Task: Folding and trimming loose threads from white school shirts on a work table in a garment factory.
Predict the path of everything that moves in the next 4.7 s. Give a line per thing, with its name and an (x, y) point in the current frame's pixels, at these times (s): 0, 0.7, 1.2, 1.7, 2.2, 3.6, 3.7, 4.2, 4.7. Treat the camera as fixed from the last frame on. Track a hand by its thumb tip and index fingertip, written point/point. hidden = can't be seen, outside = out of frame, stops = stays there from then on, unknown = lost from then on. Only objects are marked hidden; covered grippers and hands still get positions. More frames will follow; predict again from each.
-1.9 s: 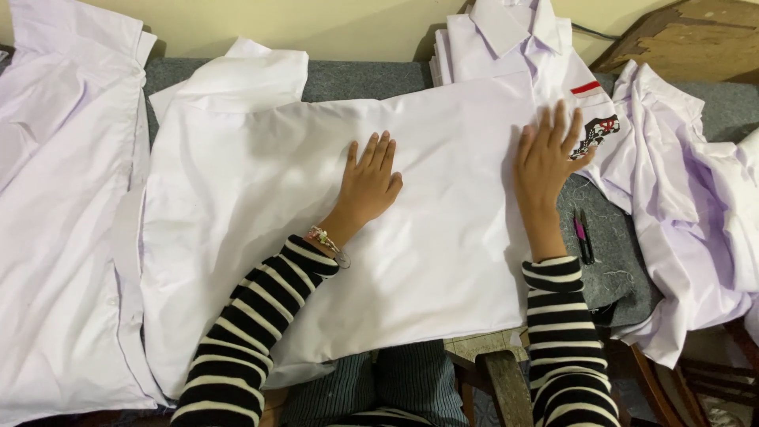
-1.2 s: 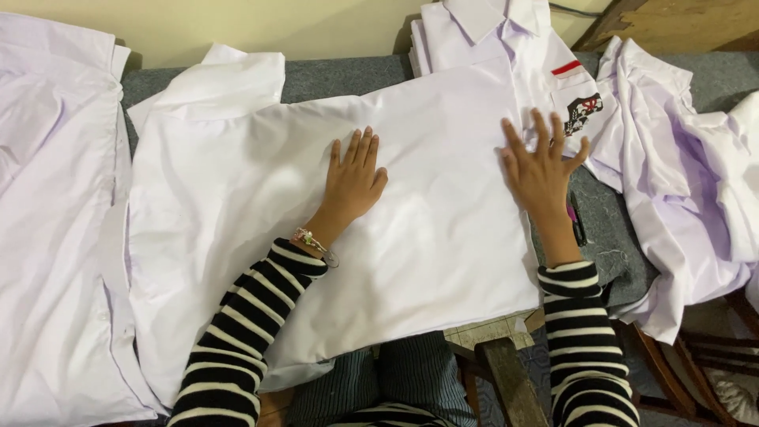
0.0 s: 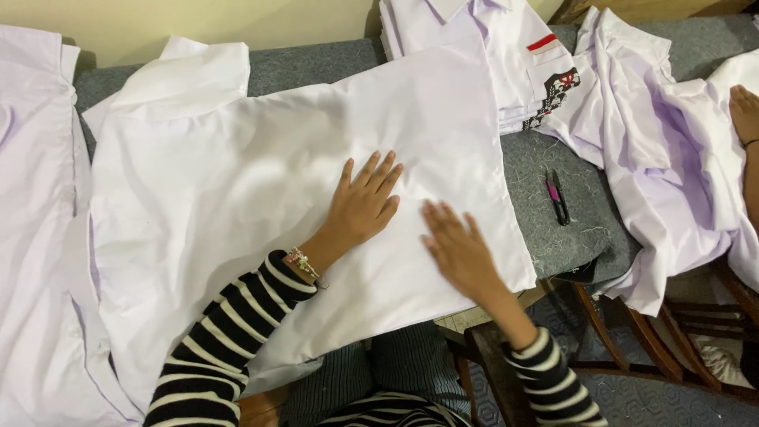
left hand: (396, 198)/(402, 167) (394, 200)/(400, 164) (393, 198)/(398, 166) (394, 197)/(399, 166) (394, 198)/(399, 167) (226, 371)/(242, 329) (199, 327)/(194, 292) (79, 298)/(74, 261) (128, 289)/(108, 255)
right hand: (423, 241)/(421, 209) (404, 255)/(397, 220) (475, 210)/(484, 187) (380, 301)/(374, 258) (512, 253)/(514, 221) (403, 275)/(387, 246) (360, 294)/(336, 277) (349, 347)/(331, 321) (190, 318)/(152, 302)

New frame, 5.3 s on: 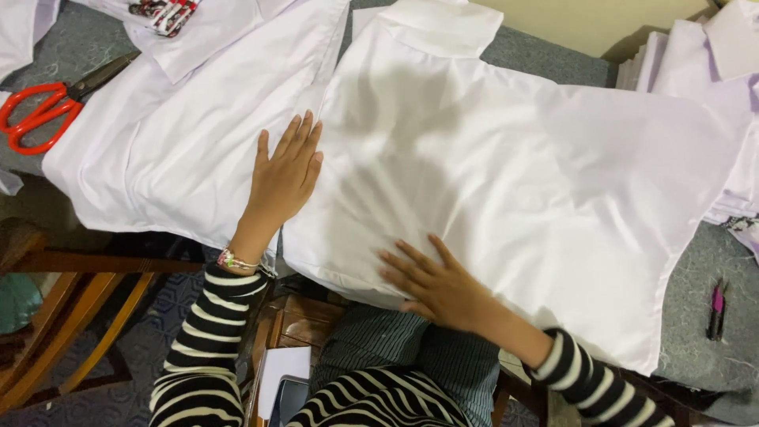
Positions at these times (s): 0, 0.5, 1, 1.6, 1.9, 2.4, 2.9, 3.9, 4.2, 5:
left hand: (319, 155)/(320, 125) (285, 174)/(277, 191) (297, 218)/(286, 221) (298, 223)/(275, 254) (296, 231)/(272, 261) (303, 239)/(277, 260) (353, 150)/(356, 127) (390, 145)/(385, 111) (383, 94)/(381, 67) (386, 72)/(384, 46)
right hand: (399, 309)/(379, 270) (622, 317)/(627, 306) (657, 328)/(660, 345) (654, 331)/(659, 344) (657, 330)/(660, 341) (657, 329)/(667, 341) (664, 229)/(686, 241) (502, 196)/(512, 175) (406, 152)/(404, 135) (392, 118)/(392, 117)

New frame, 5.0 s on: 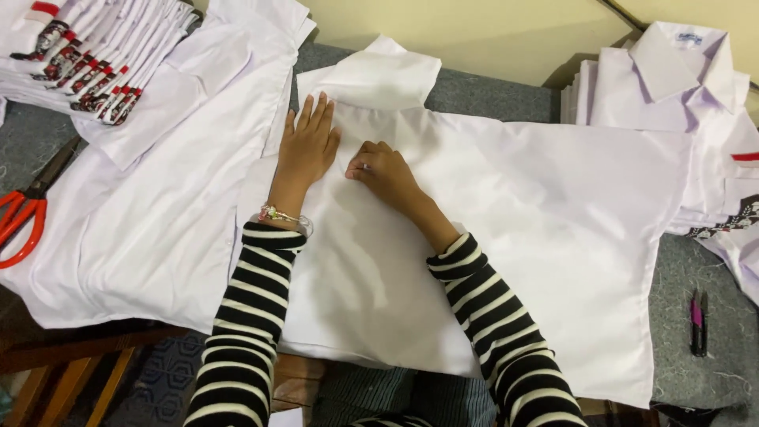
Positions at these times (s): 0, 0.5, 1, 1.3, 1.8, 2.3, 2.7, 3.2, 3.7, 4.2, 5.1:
left hand: (337, 129)/(332, 103) (340, 129)/(341, 105) (349, 138)/(351, 113) (349, 137)/(351, 113) (351, 138)/(354, 112) (349, 136)/(353, 111) (330, 113)/(347, 107) (332, 120)/(350, 120) (335, 120)/(354, 123) stops
right hand: (349, 172)/(349, 171) (479, 100)/(488, 88) (361, 156)/(363, 129) (415, 153)/(413, 131) (552, 153)/(563, 120) (574, 156)/(593, 118) (324, 194)/(321, 162) (383, 182)/(379, 157) (492, 214)/(488, 188) (606, 277)/(607, 245) (437, 191)/(440, 185)

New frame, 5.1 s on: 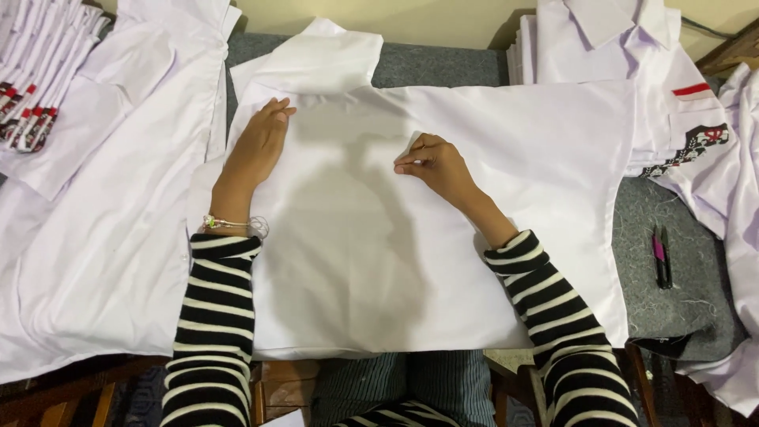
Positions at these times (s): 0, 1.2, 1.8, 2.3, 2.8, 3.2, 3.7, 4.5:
left hand: (278, 113)/(297, 113) (277, 115)/(293, 111) (275, 112)/(293, 114) (280, 114)/(297, 113) (281, 114)/(298, 114) (322, 137)/(332, 127) (486, 234)/(507, 208) (486, 235)/(506, 209)
right hand: (396, 172)/(398, 165) (432, 80)/(416, 61) (277, 230)/(266, 196) (398, 235)/(389, 203) (532, 238)/(527, 206) (545, 269)/(542, 241) (495, 298)/(490, 263) (622, 302)/(631, 271)

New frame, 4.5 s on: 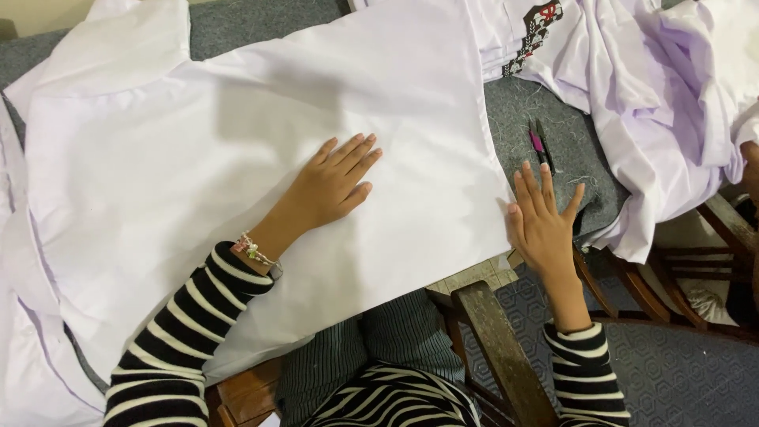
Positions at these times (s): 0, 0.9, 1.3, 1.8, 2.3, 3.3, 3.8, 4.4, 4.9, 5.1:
white short-sleeved school shirt: (263, 192) (263, 192) (263, 192) (263, 192) (263, 192) (263, 192) (295, 191) (291, 183) (277, 170) (277, 170)
left hand: (369, 186)/(381, 153) (367, 184)/(379, 152) (368, 185)/(380, 154) (353, 207)/(363, 188) (158, 295)/(141, 255) (137, 400)/(126, 352) (94, 402)/(110, 362) (63, 349)/(79, 335) (68, 305)/(77, 300) (72, 300)/(73, 291)
right hand: (509, 206)/(510, 174) (530, 254)/(528, 213) (515, 243)/(536, 197) (424, 249)/(415, 227) (305, 306)/(280, 263) (461, 273)/(425, 229) (531, 225)/(507, 200) (530, 173)/(531, 170) (504, 149)/(512, 165) (493, 145)/(505, 158)

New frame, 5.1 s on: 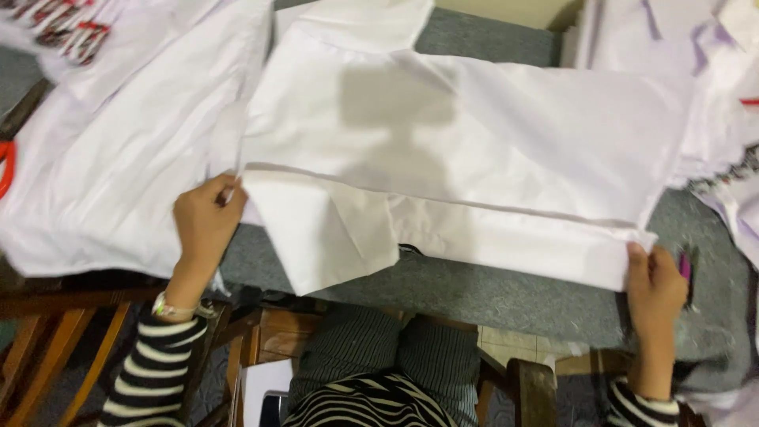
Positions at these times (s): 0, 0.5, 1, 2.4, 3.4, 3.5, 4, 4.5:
white short-sleeved school shirt: (436, 168) (444, 156) (441, 153) (443, 155) (435, 163) (436, 163) (423, 159) (419, 161)
right hand: (636, 248)/(640, 266) (625, 234)/(633, 244) (623, 232)/(642, 242) (386, 264)/(359, 247) (375, 134)/(388, 104) (371, 135)/(384, 106) (349, 265)/(349, 263) (349, 263)/(351, 262)

